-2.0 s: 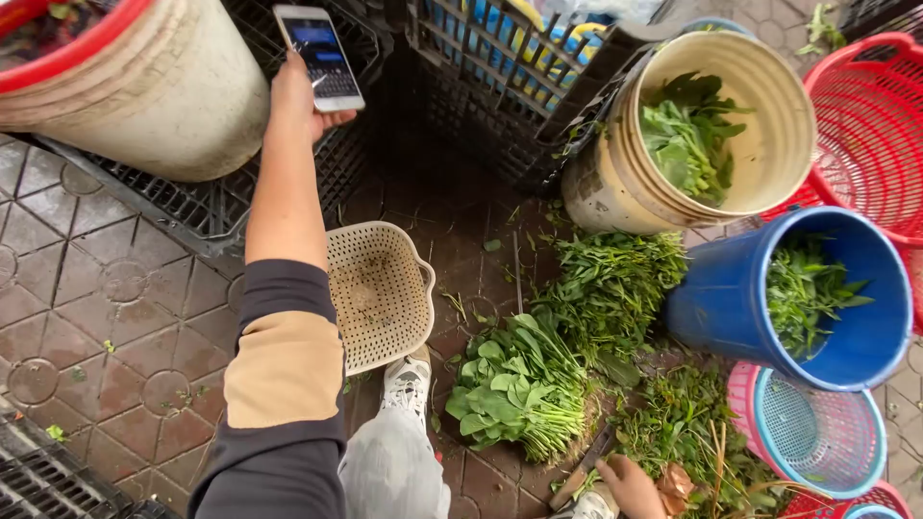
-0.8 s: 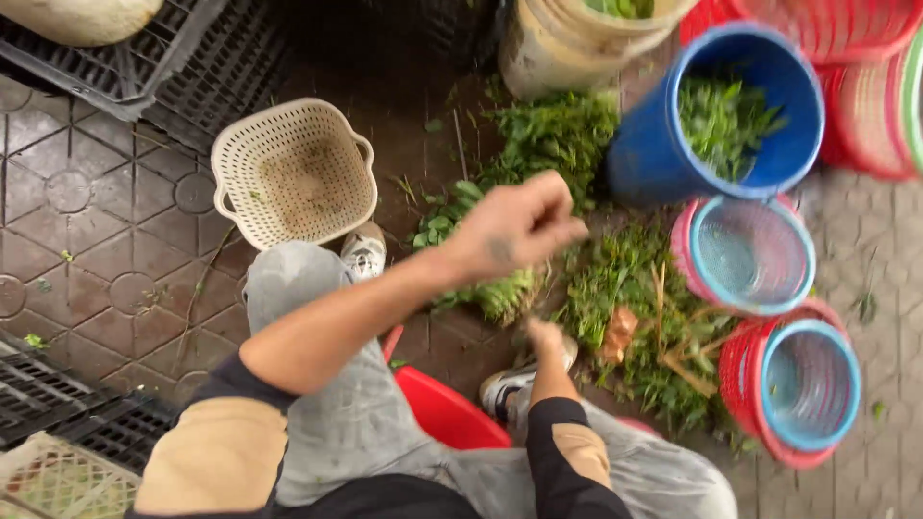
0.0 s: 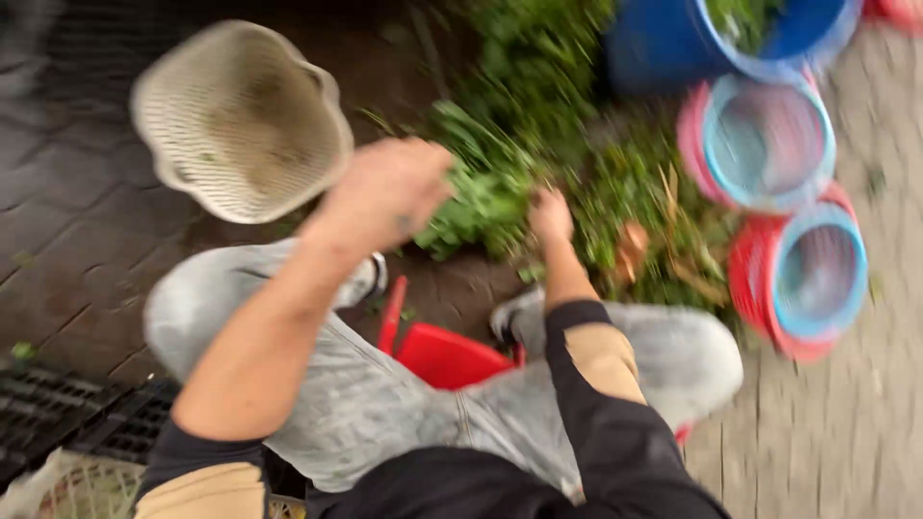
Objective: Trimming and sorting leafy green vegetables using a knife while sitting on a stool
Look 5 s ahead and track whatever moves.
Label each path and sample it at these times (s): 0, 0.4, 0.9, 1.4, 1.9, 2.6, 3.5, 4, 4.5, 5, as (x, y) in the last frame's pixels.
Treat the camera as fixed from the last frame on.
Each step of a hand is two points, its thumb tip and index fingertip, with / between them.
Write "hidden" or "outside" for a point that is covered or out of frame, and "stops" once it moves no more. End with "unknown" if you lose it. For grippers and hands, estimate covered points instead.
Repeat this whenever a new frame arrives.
knife with wooden handle: hidden hidden (557, 186) (610, 204) (566, 245) (560, 272) (578, 225) (590, 237) (563, 277) (560, 260)
handful of leafy green stalks: hidden hidden hidden (464, 180) (455, 184) (483, 242) (428, 160) (472, 191) (504, 157) (473, 138)
left hand: (443, 187)/(435, 174) (478, 181)/(475, 158) (473, 198)/(470, 173) (533, 197)/(538, 190) (521, 160)/(510, 143) (547, 256)/(535, 250) (532, 187)/(526, 169) (538, 218)/(539, 208) (562, 198)/(549, 205) (515, 134)/(516, 129)
right hand: (531, 205)/(533, 193) (523, 228)/(528, 212) (511, 225)/(522, 203) (575, 203)/(587, 177) (604, 211)/(569, 183) (591, 219)/(576, 200) (546, 212)/(555, 218) (632, 223)/(571, 204) (597, 219)/(586, 206) (518, 222)/(520, 215)

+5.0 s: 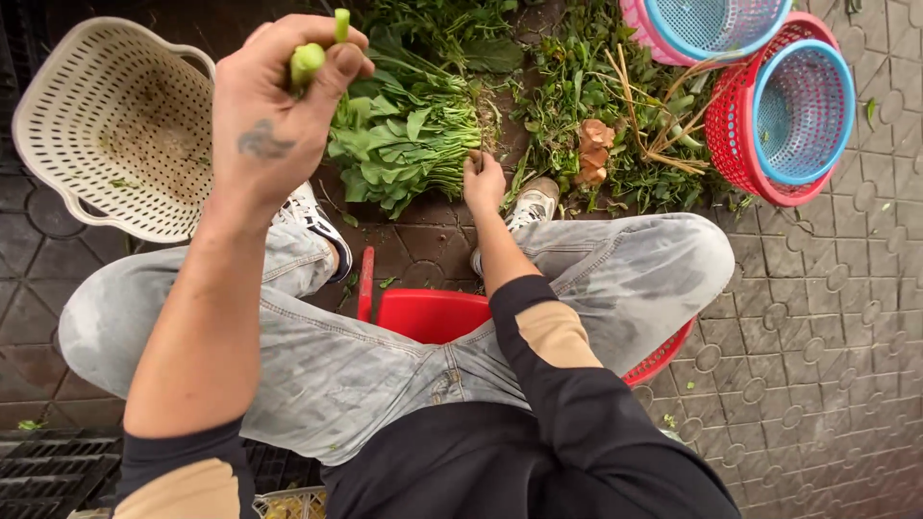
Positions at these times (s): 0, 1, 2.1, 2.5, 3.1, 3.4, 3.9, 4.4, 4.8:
knife with wooden handle: (508, 187) (499, 157) (492, 201) (473, 240) (510, 169) (502, 176) (487, 190) (517, 199) (508, 152)
handful of leafy green stalks: (310, 69) (335, 148) (401, 200) (389, 167) (375, 139) (395, 156) (403, 180) (405, 193) (369, 157)
left hand: (356, 50)/(360, 45) (418, 137)/(410, 134) (467, 166)/(459, 158) (421, 98)/(433, 103) (477, 150)/(466, 122) (467, 150)/(458, 135) (462, 184)/(459, 149) (464, 165)/(455, 160) (426, 109)/(416, 98)
right hand: (469, 161)/(470, 152) (464, 147)/(468, 137) (523, 126)/(502, 128) (482, 191)/(496, 196) (487, 122)/(498, 118) (533, 119)/(485, 129) (487, 152)/(482, 144) (545, 132)/(519, 126) (479, 152)/(480, 147)

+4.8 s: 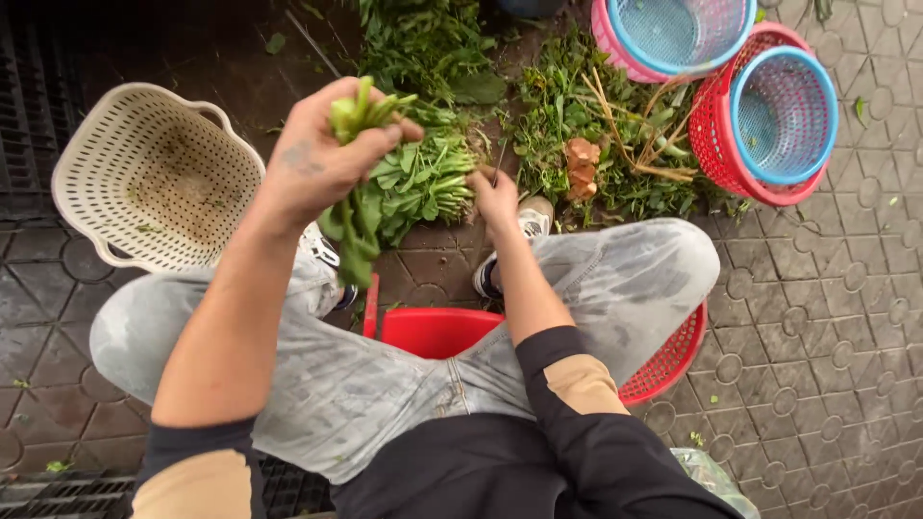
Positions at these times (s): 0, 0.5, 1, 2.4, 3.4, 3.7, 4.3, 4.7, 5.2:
knife with wooden handle: (498, 170) hidden hidden (461, 222) (452, 210) (460, 203) (473, 187) (478, 186) (484, 183)
handful of leafy green stalks: (355, 173) (305, 145) (336, 124) (336, 162) (370, 175) (390, 201) (383, 204) (305, 132) (271, 148)
left hand: (403, 128)/(393, 118) (331, 64)/(343, 62) (367, 62)/(375, 70) (406, 173)/(401, 178) (418, 134)/(403, 112) (453, 165)/(450, 154) (440, 168)/(435, 162) (306, 61)/(310, 55) (305, 73)/(296, 46)
right hand: (469, 171)/(471, 168) (440, 180)/(443, 181) (450, 176)/(459, 173) (458, 161)/(454, 142) (424, 179)/(431, 184) (427, 182)/(430, 175) (502, 136)/(481, 124) (469, 181)/(469, 174) (461, 183)/(462, 175)

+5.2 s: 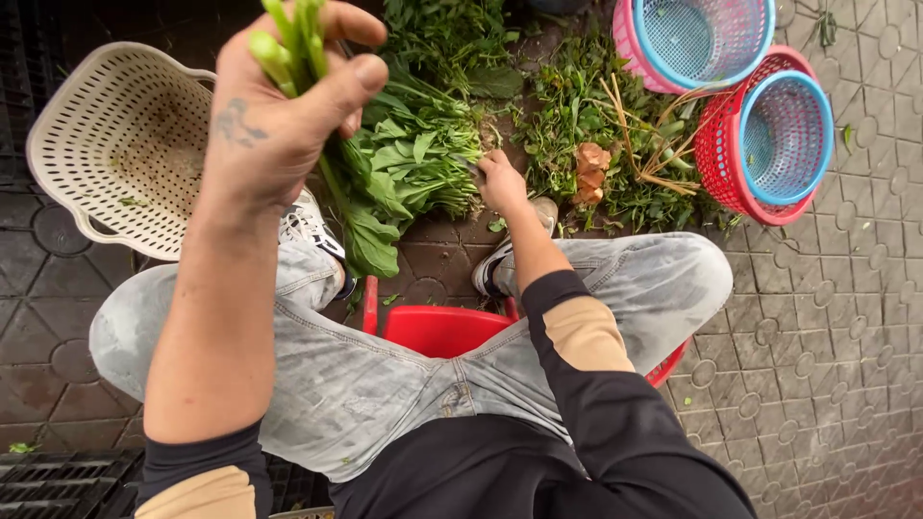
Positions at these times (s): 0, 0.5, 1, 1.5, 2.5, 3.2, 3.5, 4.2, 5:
knife with wooden handle: (517, 187) (524, 186) (492, 227) hidden hidden (526, 180) (518, 211) (731, 135) (699, 126)
handful of leafy green stalks: (335, 144) (403, 189) (421, 208) (354, 139) (365, 97) (369, 147) (406, 179) (417, 155) outside
left hand: (385, 67)/(374, 35) (479, 195)/(466, 182) (481, 187)/(473, 195) (380, 54)/(381, 48) (425, 85)/(428, 65) (466, 161)/(461, 145) (467, 154)/(460, 151) (383, 84)/(388, 65) outside
right hand: (476, 180)/(478, 171) (484, 179)/(484, 167) (515, 158)/(494, 147) (503, 162)/(501, 143) (490, 155)/(491, 148) (490, 154)/(492, 143) (548, 151)/(503, 139) (835, 66)/(782, 46) (785, 60)/(753, 35)

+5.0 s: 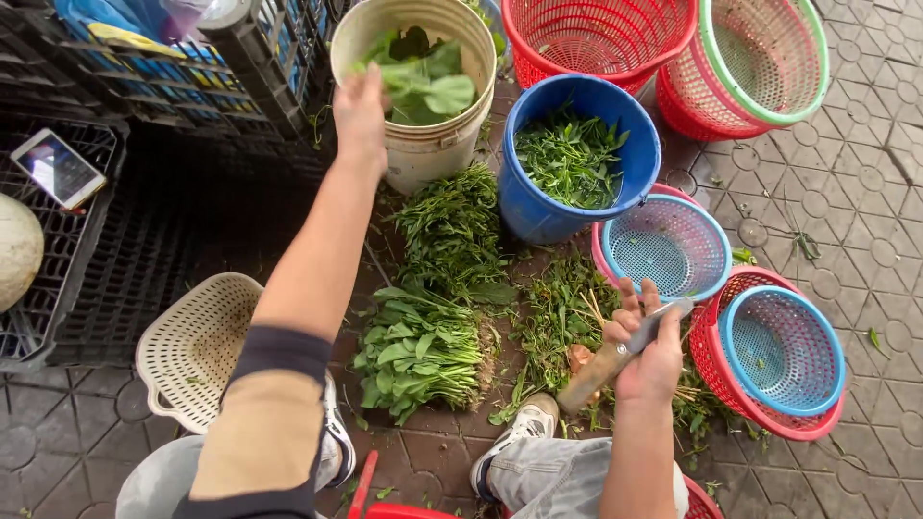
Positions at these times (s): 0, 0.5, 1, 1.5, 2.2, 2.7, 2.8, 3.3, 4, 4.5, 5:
knife with wooden handle: (623, 350) (582, 329) (563, 350) (533, 354) (497, 359) (482, 405) (472, 425) (516, 398) (500, 391) (467, 425) (507, 401)
handful of leafy green stalks: (418, 84) (309, 165) (309, 165) hidden hidden hidden hidden hidden hidden hidden hidden
handful of leafy green stalks: hidden hidden hidden hidden hidden (416, 376) (420, 379) (403, 364) (361, 328) (401, 382) (383, 373)
left hand: (375, 65)/(369, 68) outside outside (339, 339)/(364, 325) (402, 330)/(400, 324) (435, 356)/(435, 365) (434, 364)/(436, 365) (421, 356)/(426, 356) (414, 325)/(415, 332) (436, 375)/(434, 383) (420, 355)/(412, 377)
right hand: (678, 304)/(647, 285) (622, 294)/(588, 280) (569, 301)/(565, 306) (486, 372)/(491, 371) (460, 366)/(466, 362) (486, 376)/(470, 359) (466, 379)/(470, 354) (549, 363)/(527, 363) (470, 365)/(471, 357) (468, 377)/(465, 354) (545, 354)/(531, 361)

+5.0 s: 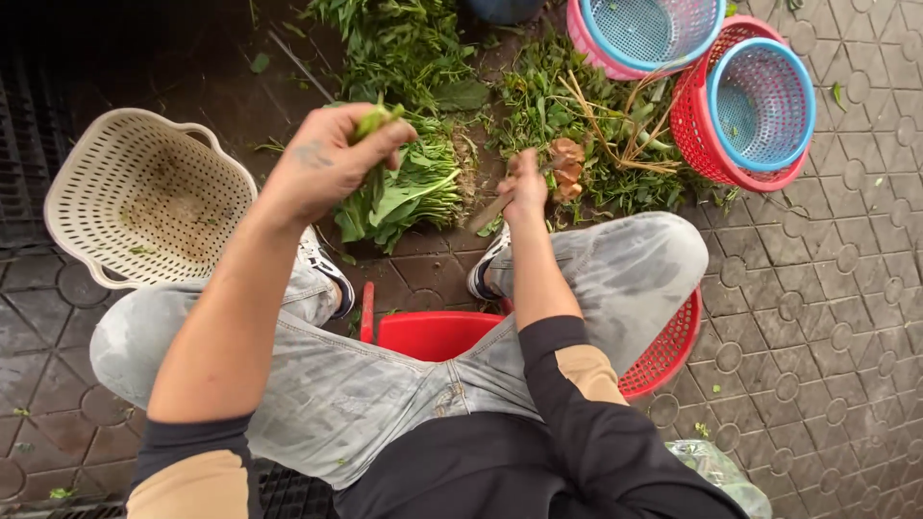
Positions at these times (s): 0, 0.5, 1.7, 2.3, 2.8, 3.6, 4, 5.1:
knife with wooden handle: (498, 205) hidden (460, 222) (513, 188) (483, 218) (493, 184) (509, 162) (458, 234)
handful of leafy green stalks: (369, 159) (300, 110) (387, 172) (392, 169) (352, 160) (349, 148) (366, 141) (342, 150)
left hand: (410, 128)/(405, 158) (347, 91)/(364, 118) (431, 172)/(424, 160) (434, 153)/(414, 165) (385, 125)/(395, 136) (370, 100)/(391, 100) (418, 147)/(428, 140) (394, 151)/(392, 148)
right hand: (532, 145)/(517, 158) (455, 168)/(458, 154) (451, 171)/(443, 150) (563, 148)/(539, 156) (466, 174)/(471, 167) (458, 147)/(465, 142) (483, 138)/(479, 135) (425, 170)/(421, 135)

